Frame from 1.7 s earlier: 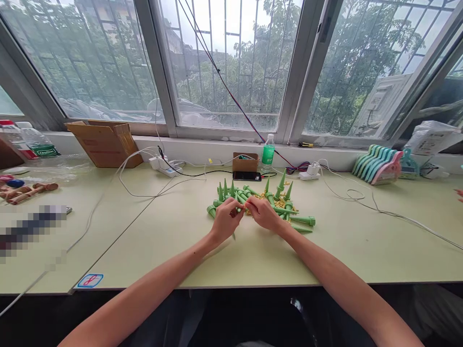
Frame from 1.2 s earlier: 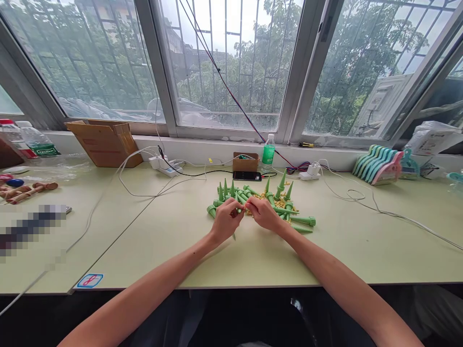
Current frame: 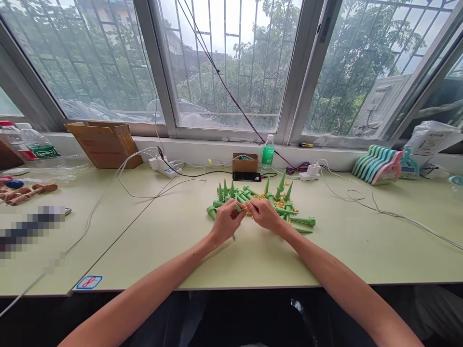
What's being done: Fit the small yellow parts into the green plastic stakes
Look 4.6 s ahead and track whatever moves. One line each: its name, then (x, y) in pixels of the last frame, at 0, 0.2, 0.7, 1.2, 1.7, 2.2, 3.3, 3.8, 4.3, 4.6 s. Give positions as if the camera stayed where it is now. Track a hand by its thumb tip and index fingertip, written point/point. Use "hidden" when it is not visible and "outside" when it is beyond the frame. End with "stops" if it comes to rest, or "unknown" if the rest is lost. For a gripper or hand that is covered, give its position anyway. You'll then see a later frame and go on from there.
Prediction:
left hand: (247, 211)/(245, 212) (247, 211)/(245, 213) (247, 211)/(246, 213) (246, 211)/(245, 211) (245, 207)/(242, 204) (238, 198)/(240, 202) (243, 204)/(246, 215) (240, 200)/(244, 206) (243, 207)/(241, 213) (256, 234)/(253, 241)
right hand: (247, 204)/(255, 214) (247, 203)/(255, 214) (247, 203)/(255, 214) (247, 201)/(255, 214) (249, 199)/(254, 210) (245, 205)/(250, 215) (242, 215)/(244, 219) (246, 207)/(247, 208) (249, 199)/(254, 210) (248, 202)/(253, 212)

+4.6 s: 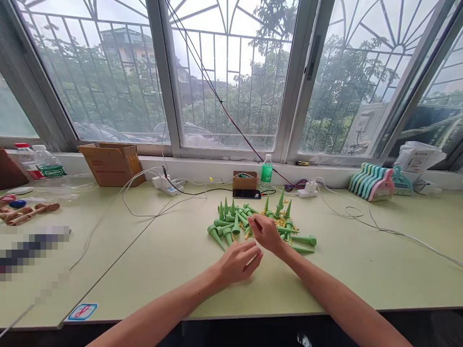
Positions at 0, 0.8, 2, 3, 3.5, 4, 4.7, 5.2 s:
green plastic stake: (266, 204) (265, 200) (268, 194) stops
left hand: (259, 255)/(255, 263) (265, 256)/(258, 263) (263, 248)/(253, 258) (263, 249)/(253, 258) (263, 249)/(253, 258) (263, 249)/(254, 259) (264, 247)/(255, 258) (242, 215)/(242, 214)
right hand: (249, 220)/(255, 230) (265, 192)/(266, 197) (267, 180)/(268, 184) (270, 188)/(269, 189) (267, 182)/(270, 180) (251, 212)/(249, 208) (254, 211)/(251, 202) (249, 224)/(250, 210)

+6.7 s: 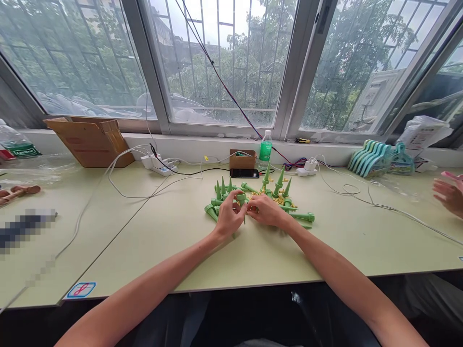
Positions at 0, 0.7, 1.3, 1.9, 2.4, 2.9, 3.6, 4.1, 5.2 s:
right hand: (249, 211)/(253, 215) (253, 212)/(254, 217) (247, 209)/(250, 213) (247, 204)/(247, 207) (249, 197)/(245, 199) (250, 196)/(248, 197) (249, 197)/(247, 198) (248, 198)/(246, 199) (246, 201)/(243, 198)

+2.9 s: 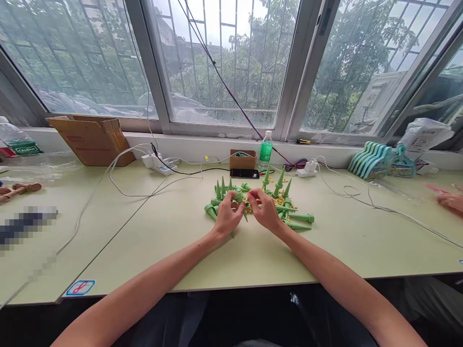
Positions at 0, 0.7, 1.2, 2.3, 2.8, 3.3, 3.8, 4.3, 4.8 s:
left hand: (246, 202)/(240, 198) (246, 202)/(241, 200) (245, 202)/(240, 200) (243, 202)/(239, 198) (243, 204)/(241, 199) (244, 205)/(242, 199) (245, 204)/(244, 198) (239, 197)/(239, 191) (237, 194)/(237, 208)
right hand: (250, 196)/(248, 198) (249, 198)/(247, 198) (248, 198)/(246, 199) (245, 201)/(242, 198) (245, 201)/(244, 204) (245, 199)/(249, 208) (248, 197)/(255, 209) (251, 195)/(253, 206) (247, 199)/(247, 205)

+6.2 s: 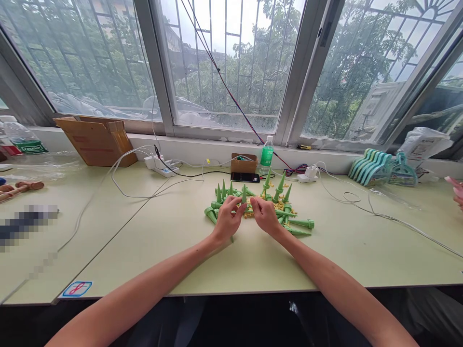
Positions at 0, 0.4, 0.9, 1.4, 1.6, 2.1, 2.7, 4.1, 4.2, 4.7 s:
green plastic stake: (245, 197) (245, 199) (244, 206) (248, 210) (251, 213) (251, 207) (246, 201) stops
left hand: (246, 205)/(247, 206) (247, 205)/(247, 196) (241, 200)/(240, 213) (245, 203)/(241, 213) (249, 206)/(244, 214) (253, 211)/(247, 213) (250, 208)/(246, 209) (246, 205)/(245, 211) (248, 207)/(247, 210) (250, 210)/(251, 204)

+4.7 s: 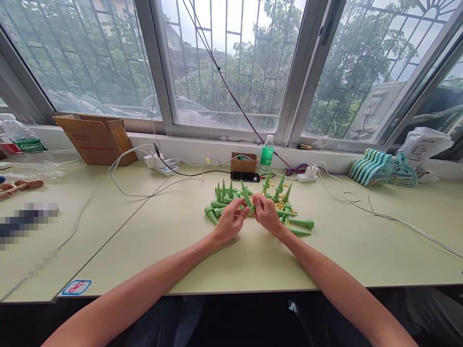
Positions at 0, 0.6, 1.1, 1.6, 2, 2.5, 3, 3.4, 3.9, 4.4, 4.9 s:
green plastic stake: (247, 198) (248, 202) (246, 200) (241, 205) (243, 209) (246, 206) (247, 206) (246, 203) (246, 207) (246, 199) (247, 205)
left hand: (250, 209)/(251, 204) (248, 209)/(253, 200) (248, 205)/(247, 196) (239, 198)/(242, 218) (242, 199)/(242, 211) (249, 208)/(244, 211) (250, 210)/(252, 206) (247, 205)/(244, 201) (244, 201)/(242, 213) (250, 210)/(249, 208) (248, 209)/(252, 204)

